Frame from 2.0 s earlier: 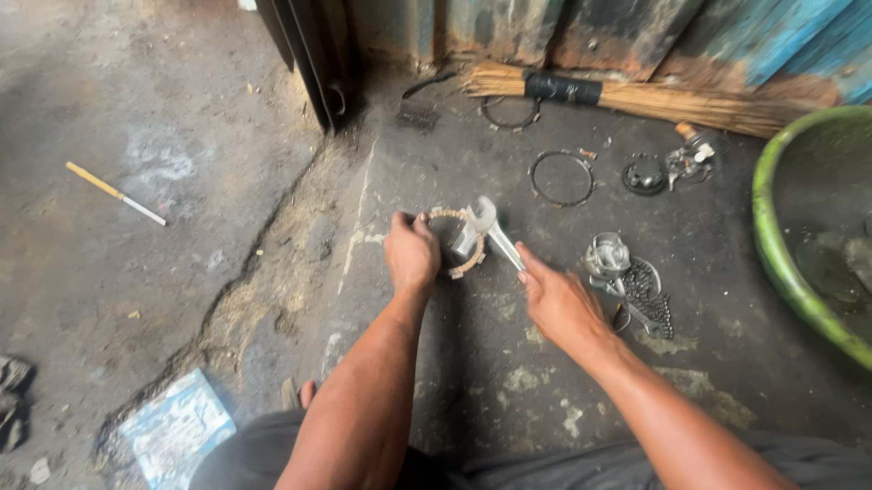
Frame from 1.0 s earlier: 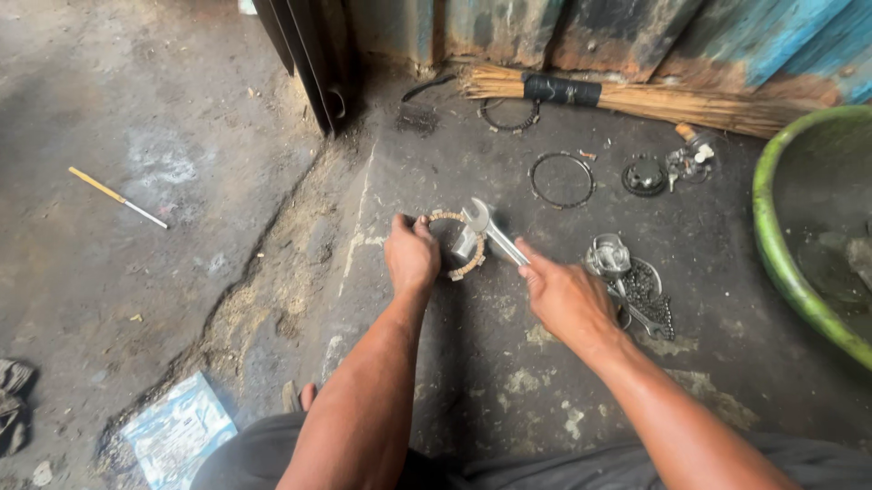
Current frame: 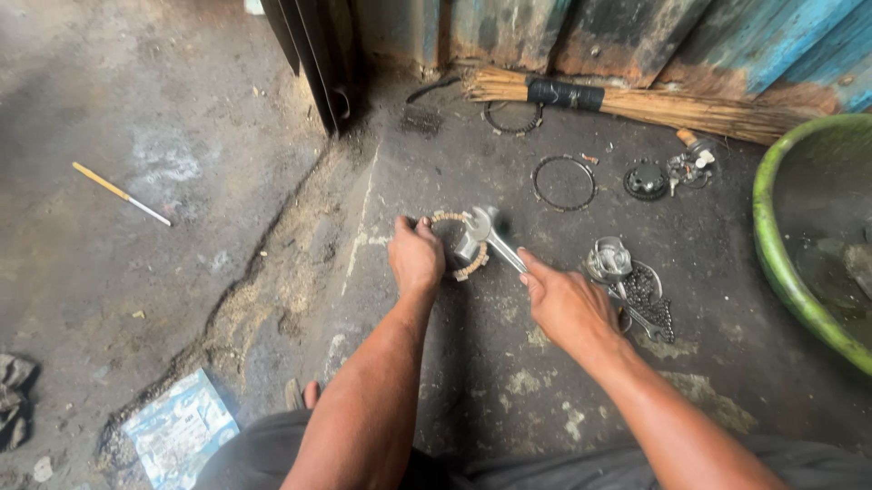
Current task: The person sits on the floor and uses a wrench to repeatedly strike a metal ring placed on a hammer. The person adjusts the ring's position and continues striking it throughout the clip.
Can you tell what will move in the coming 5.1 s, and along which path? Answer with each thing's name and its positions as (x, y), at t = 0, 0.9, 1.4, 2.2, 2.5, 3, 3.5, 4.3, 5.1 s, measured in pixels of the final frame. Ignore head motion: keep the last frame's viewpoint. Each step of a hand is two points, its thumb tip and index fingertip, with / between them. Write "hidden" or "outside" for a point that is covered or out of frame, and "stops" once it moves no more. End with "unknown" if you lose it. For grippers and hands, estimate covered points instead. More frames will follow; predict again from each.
silver open-end wrench: (511, 256) (519, 243) (519, 253) (526, 247) (521, 254) (535, 220) (516, 255) (523, 229) (523, 225)
left hand: (422, 220)/(415, 225) (416, 222)/(406, 227) (437, 219)/(431, 222) stops
right hand: (529, 280)/(525, 251) (544, 268)/(541, 239) (540, 276)/(538, 243) (548, 268)/(544, 237) (540, 276)/(539, 248) (544, 248)/(549, 212) (532, 278)/(530, 249) (534, 261)/(540, 223) (527, 245)/(529, 202)

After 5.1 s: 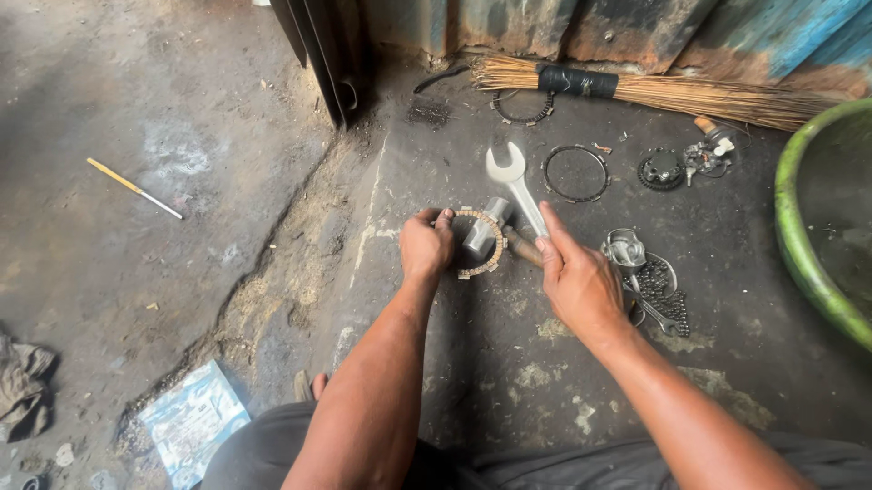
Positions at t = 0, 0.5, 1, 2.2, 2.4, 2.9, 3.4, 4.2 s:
silver open-end wrench: (533, 216) (523, 242) (534, 245) (532, 248) (542, 215) (530, 240) (537, 221) (524, 245)
right hand: (537, 237)/(540, 193) (538, 257)/(538, 229) (547, 264)/(544, 239) (543, 268)/(545, 240) (554, 243)/(561, 211) (547, 265)/(548, 235) (546, 244)/(549, 204) (537, 263)/(532, 230)

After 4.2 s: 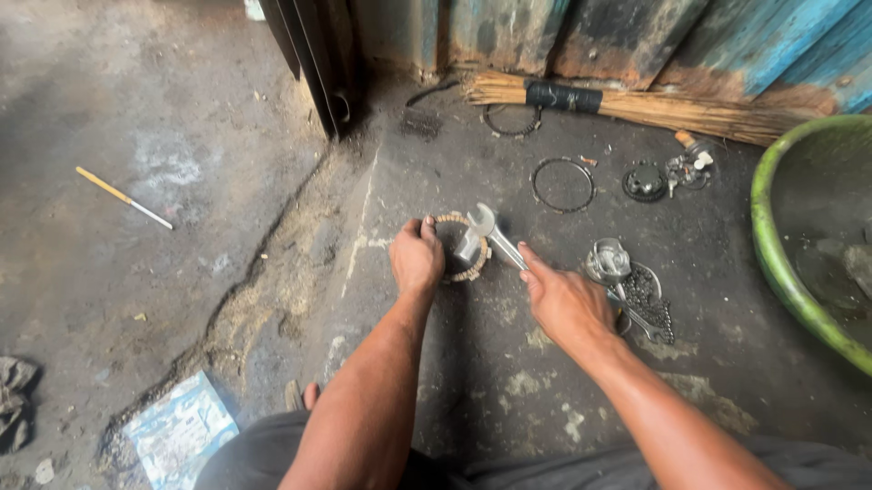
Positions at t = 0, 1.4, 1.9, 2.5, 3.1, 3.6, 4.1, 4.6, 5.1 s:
silver open-end wrench: (514, 255) (531, 240) (529, 229) (515, 236) (510, 248) (513, 258) (518, 235) (517, 239) (516, 258)
right hand: (526, 273)/(521, 240) (537, 259)/(548, 207) (539, 267)/(546, 223) (530, 268)/(532, 230) (528, 274)/(524, 239) (522, 281)/(524, 247) (532, 269)/(535, 232) (536, 269)/(535, 236) (527, 278)/(523, 246)

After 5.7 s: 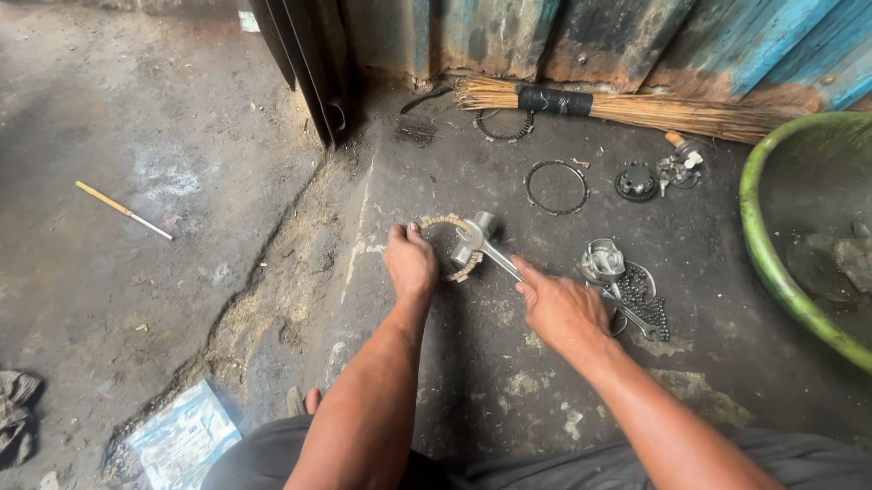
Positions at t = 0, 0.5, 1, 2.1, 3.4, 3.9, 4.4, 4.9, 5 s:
silver open-end wrench: (505, 264) (508, 262) (523, 260) (510, 263) (519, 248) (514, 265) (519, 265) (525, 234) (520, 232)
tan toothed clutch ring: (447, 249) (461, 261) (454, 254) stops
left hand: (411, 226)/(412, 233) (436, 222)/(429, 232) (432, 214)/(420, 233) (410, 219)/(412, 242) (407, 221)/(407, 241) (419, 227)/(399, 239) stops
right hand: (522, 286)/(518, 257) (522, 281)/(516, 252) (536, 281)/(522, 243) (531, 291)/(526, 257) (534, 273)/(531, 242) (529, 288)/(527, 264) (536, 285)/(531, 258) (540, 262)/(539, 232) (537, 260)/(538, 228)

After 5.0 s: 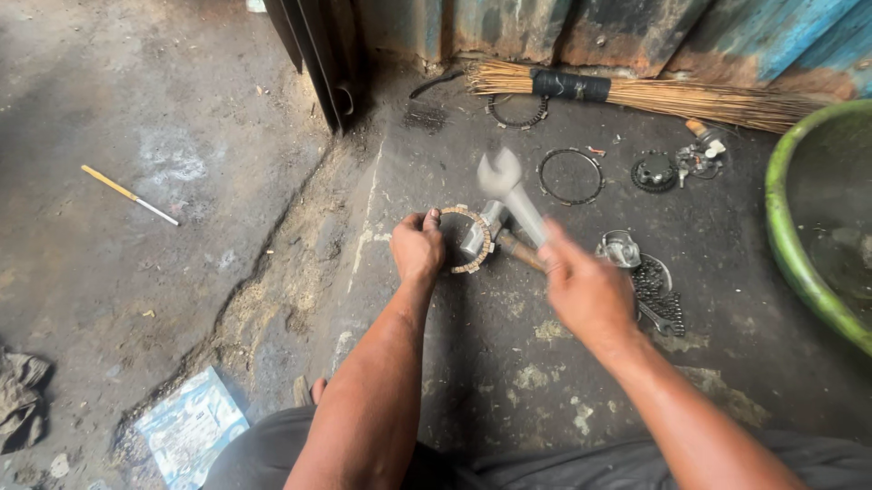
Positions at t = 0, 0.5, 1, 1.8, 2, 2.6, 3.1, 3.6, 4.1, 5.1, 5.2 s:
silver open-end wrench: (531, 222) (526, 236) (528, 254) (533, 231) (530, 237) (526, 249) (516, 252) (539, 217) (521, 238) (534, 229) (528, 253)
right hand: (548, 251)/(550, 219) (548, 260)/(545, 238) (540, 274)/(542, 248) (549, 258)/(553, 235) (546, 252)/(543, 225) (543, 268)/(537, 241) (531, 267)/(524, 236) (552, 244)/(555, 214) (545, 263)/(539, 233) (547, 255)/(549, 230) (548, 277)/(549, 256)

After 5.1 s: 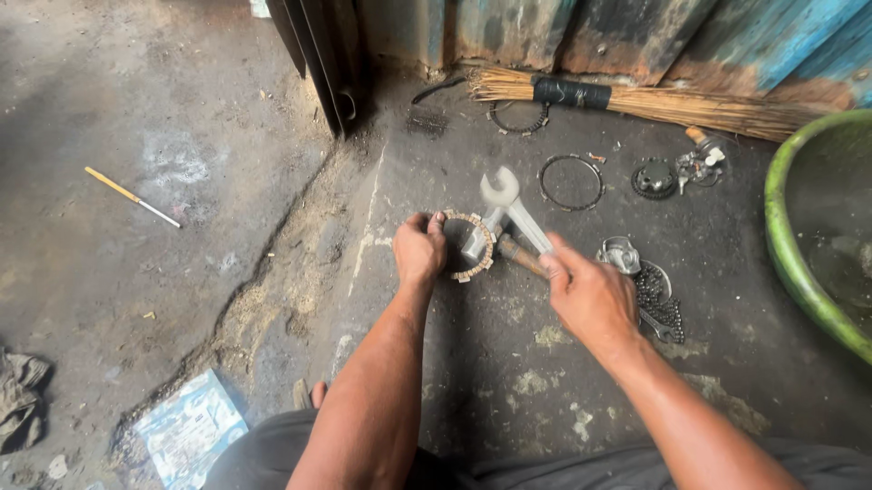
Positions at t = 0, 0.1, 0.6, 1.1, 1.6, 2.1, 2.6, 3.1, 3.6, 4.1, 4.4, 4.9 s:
silver open-end wrench: (534, 234) (528, 258) (532, 237) (520, 260) (544, 225) (533, 258) (536, 261) (555, 244) (544, 252) (541, 224) (529, 242) (531, 244)
left hand: (438, 216)/(432, 222) (437, 216)/(434, 221) (436, 212)/(431, 220) (434, 214)/(430, 220) (427, 216)/(423, 226) (493, 251)/(431, 197) (482, 300)/(445, 206) (480, 285)/(442, 201) (470, 279)/(446, 195) stops
right hand: (547, 260)/(549, 236) (548, 282)/(549, 262) (552, 259)/(549, 227) (537, 283)/(535, 260) (553, 248)/(554, 223) (552, 285)/(548, 268) (541, 289)/(548, 275) (565, 278)/(563, 244) (561, 279)/(558, 254) (555, 261)/(557, 228) (549, 271)/(547, 238) (554, 272)/(545, 243)

